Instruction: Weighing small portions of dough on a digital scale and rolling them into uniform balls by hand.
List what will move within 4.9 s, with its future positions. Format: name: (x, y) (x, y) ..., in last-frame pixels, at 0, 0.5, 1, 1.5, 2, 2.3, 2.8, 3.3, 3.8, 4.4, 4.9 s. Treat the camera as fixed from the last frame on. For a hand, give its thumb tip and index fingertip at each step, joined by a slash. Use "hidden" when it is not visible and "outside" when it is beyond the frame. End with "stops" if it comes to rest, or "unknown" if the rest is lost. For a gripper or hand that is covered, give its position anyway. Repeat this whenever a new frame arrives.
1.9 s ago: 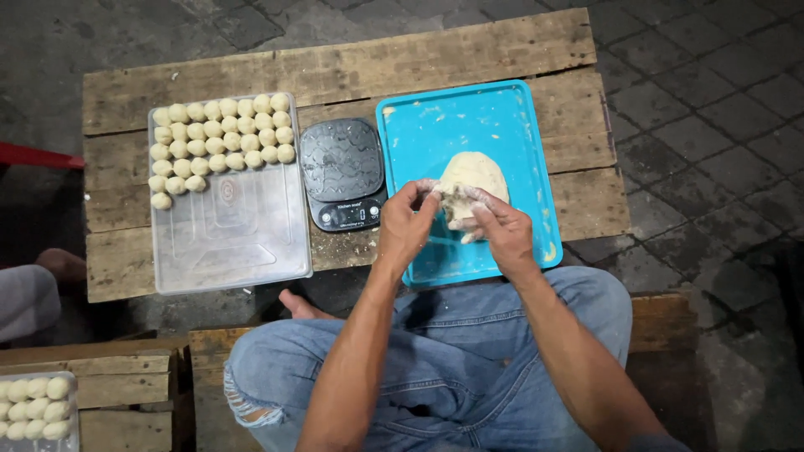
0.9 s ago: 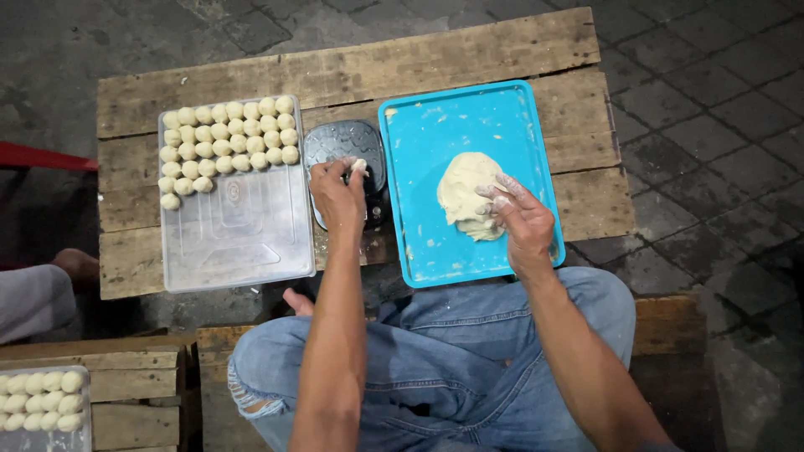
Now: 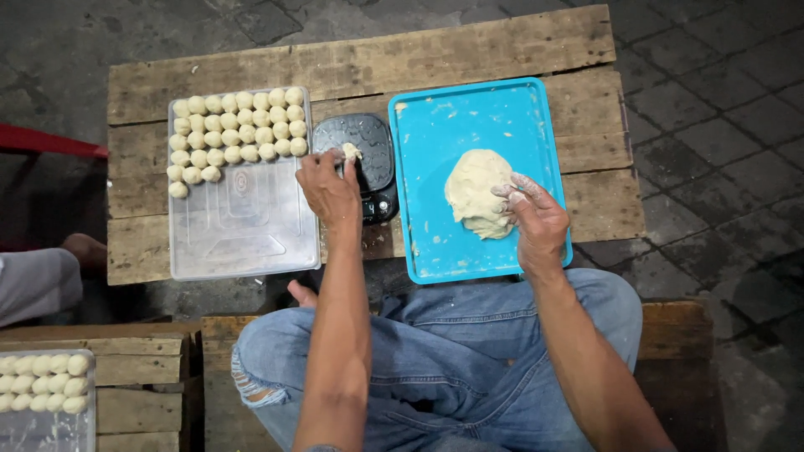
left hand: (350, 165)/(334, 154) (429, 205)/(417, 210) (438, 214)/(442, 200) (460, 217)/(456, 208) (448, 230)/(451, 220) (354, 159)/(340, 144) (349, 161)/(333, 154) (343, 158)/(341, 155) (342, 158)/(331, 156) (473, 269)/(465, 259) (303, 155)/(294, 157)
right hand: (514, 196)/(518, 176) (531, 210)/(537, 205) (528, 199)/(524, 203) (478, 221)/(485, 201) (482, 209)/(488, 197) (485, 212)/(491, 201) (486, 213)/(495, 201) (485, 213)/(494, 201) (485, 219)/(492, 207) (495, 224)/(502, 205) (505, 209)/(506, 200)

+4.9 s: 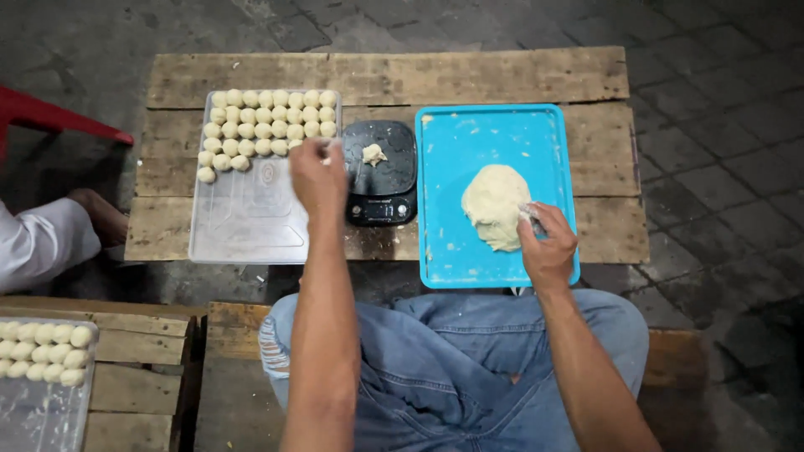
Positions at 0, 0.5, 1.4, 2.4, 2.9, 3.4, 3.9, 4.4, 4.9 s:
small dough portion: (373, 154) (379, 155) (510, 234) hidden hidden hidden hidden (445, 228) hidden
left hand: (339, 148)/(330, 150) (381, 160)/(369, 156) (519, 258)/(499, 233) (455, 207)/(480, 202) (437, 230)/(467, 214) (416, 190)/(454, 170) (454, 220)/(488, 211) (450, 192)/(462, 177) (451, 223)/(470, 208)
right hand: (523, 217)/(525, 208) (525, 220)/(524, 215) (516, 216)/(500, 202) (436, 262)/(436, 219) (447, 236)/(449, 192) (413, 268)/(411, 218) (428, 225)/(427, 172) (445, 219)/(454, 172) (395, 269)/(393, 214)

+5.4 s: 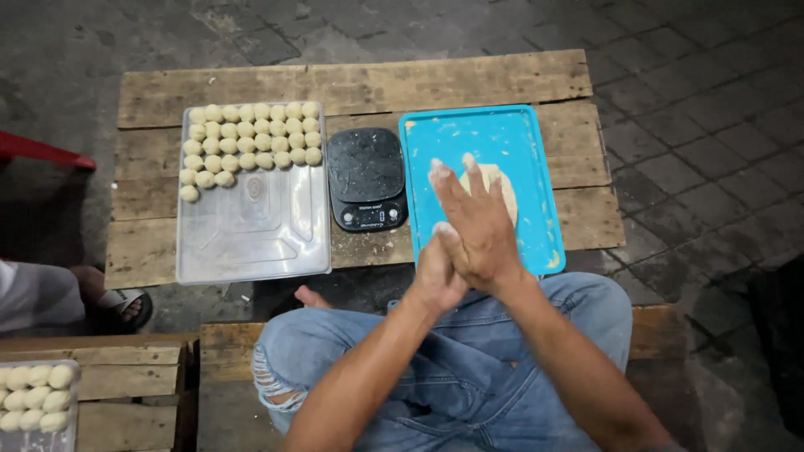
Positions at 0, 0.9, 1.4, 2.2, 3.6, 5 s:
small dough portion: hidden (388, 184) (186, 186) (222, 173) (242, 179) (246, 180)
left hand: (418, 206)/(457, 182) (404, 184)/(403, 175) (201, 186)/(175, 184) (227, 186)/(218, 169) (236, 188)/(235, 175) (491, 266)/(484, 246)
right hand: (441, 228)/(432, 176) (545, 221)/(547, 199) (544, 206)/(539, 197) (540, 204)/(533, 205) (536, 207)/(536, 202) (500, 245)/(516, 234)

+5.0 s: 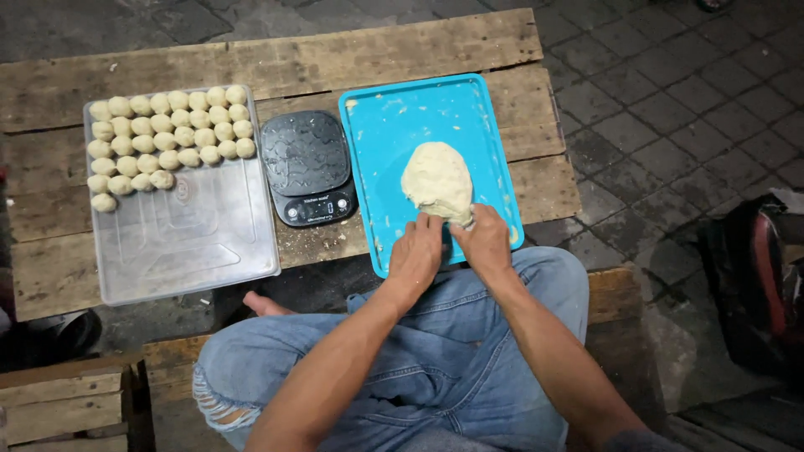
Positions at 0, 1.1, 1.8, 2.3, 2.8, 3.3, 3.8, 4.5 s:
small dough portion: (462, 220) (488, 217) (439, 200) (409, 177) (310, 147) (311, 156) stops
left hand: (444, 248)/(435, 229) (431, 240)/(454, 204) (441, 208)/(437, 191) (404, 180)/(395, 173) (310, 148)/(310, 144) (442, 207)/(437, 206) (449, 205)/(452, 199) (437, 210)/(435, 204)
right hand: (453, 226)/(469, 212) (482, 218)/(494, 207) (470, 214)/(463, 185) (466, 203)/(468, 184) (466, 204)/(466, 193) (474, 190)/(474, 192) (478, 191)/(479, 187) (455, 214)/(463, 185)

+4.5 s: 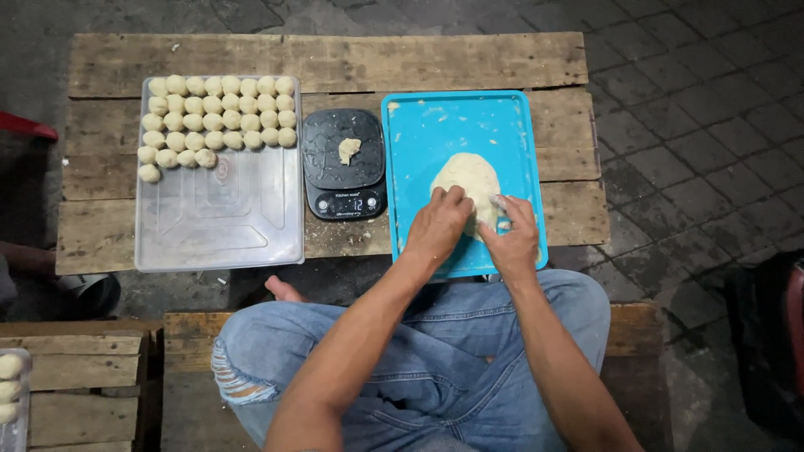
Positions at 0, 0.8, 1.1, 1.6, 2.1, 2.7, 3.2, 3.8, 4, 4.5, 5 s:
small dough portion: (349, 151) (349, 151) (349, 151) (349, 151) (349, 145) (350, 138) (352, 143) (317, 126) (307, 137) (286, 159) (274, 157)
left hand: (464, 219)/(463, 213) (452, 214)/(448, 207) (436, 204)/(429, 195) (329, 145)/(325, 136) (353, 149)/(349, 144) (347, 151)/(335, 137) (345, 152)/(345, 146) (327, 127)/(327, 117) (335, 123)/(330, 114) (257, 161)/(242, 152) (283, 161)/(271, 166)
right hand: (481, 225)/(494, 197) (470, 220)/(490, 198) (474, 219)/(488, 199) (474, 220)/(489, 201) (475, 220)/(490, 201) (477, 218)/(490, 199) (477, 218)/(490, 198) (482, 215)/(497, 199) (488, 214)/(498, 200) stops

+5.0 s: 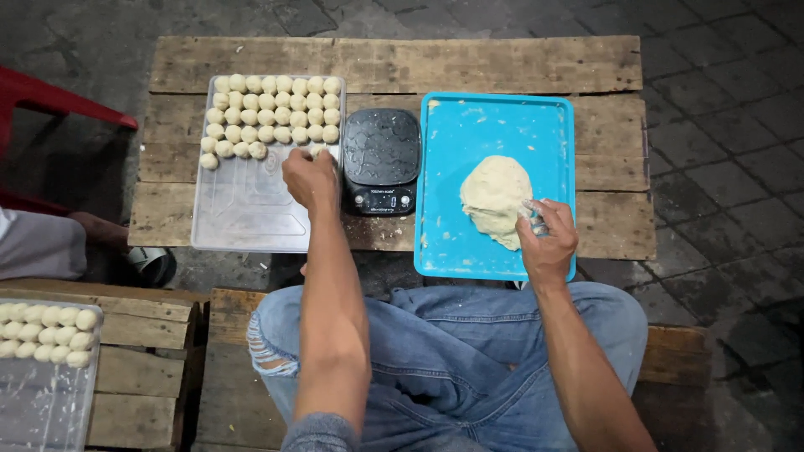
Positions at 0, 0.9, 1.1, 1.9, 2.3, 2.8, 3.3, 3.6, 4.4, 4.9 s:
small dough portion: (317, 151) (384, 146) (380, 144) (373, 150) stops
tiny pinch of dough: hidden hidden hidden hidden hidden (525, 237) (537, 210) (501, 214) (476, 180) (384, 145)
left hand: (325, 155)/(313, 159) (378, 140)/(379, 126) (383, 146)/(381, 132) (489, 257)/(491, 261) (471, 237)/(470, 241) (479, 253)/(479, 252) (476, 252)/(475, 251) (505, 231)/(500, 197) (459, 192)/(460, 165) (455, 216)/(464, 180)
right hand: (522, 216)/(527, 205) (520, 214)/(525, 204) (520, 215)/(525, 204) (525, 215)/(527, 204) (511, 236)/(527, 214) (520, 244)/(533, 234) (539, 218)/(546, 197) (528, 224)/(518, 212) (486, 178)/(495, 166) (383, 151)/(385, 136)

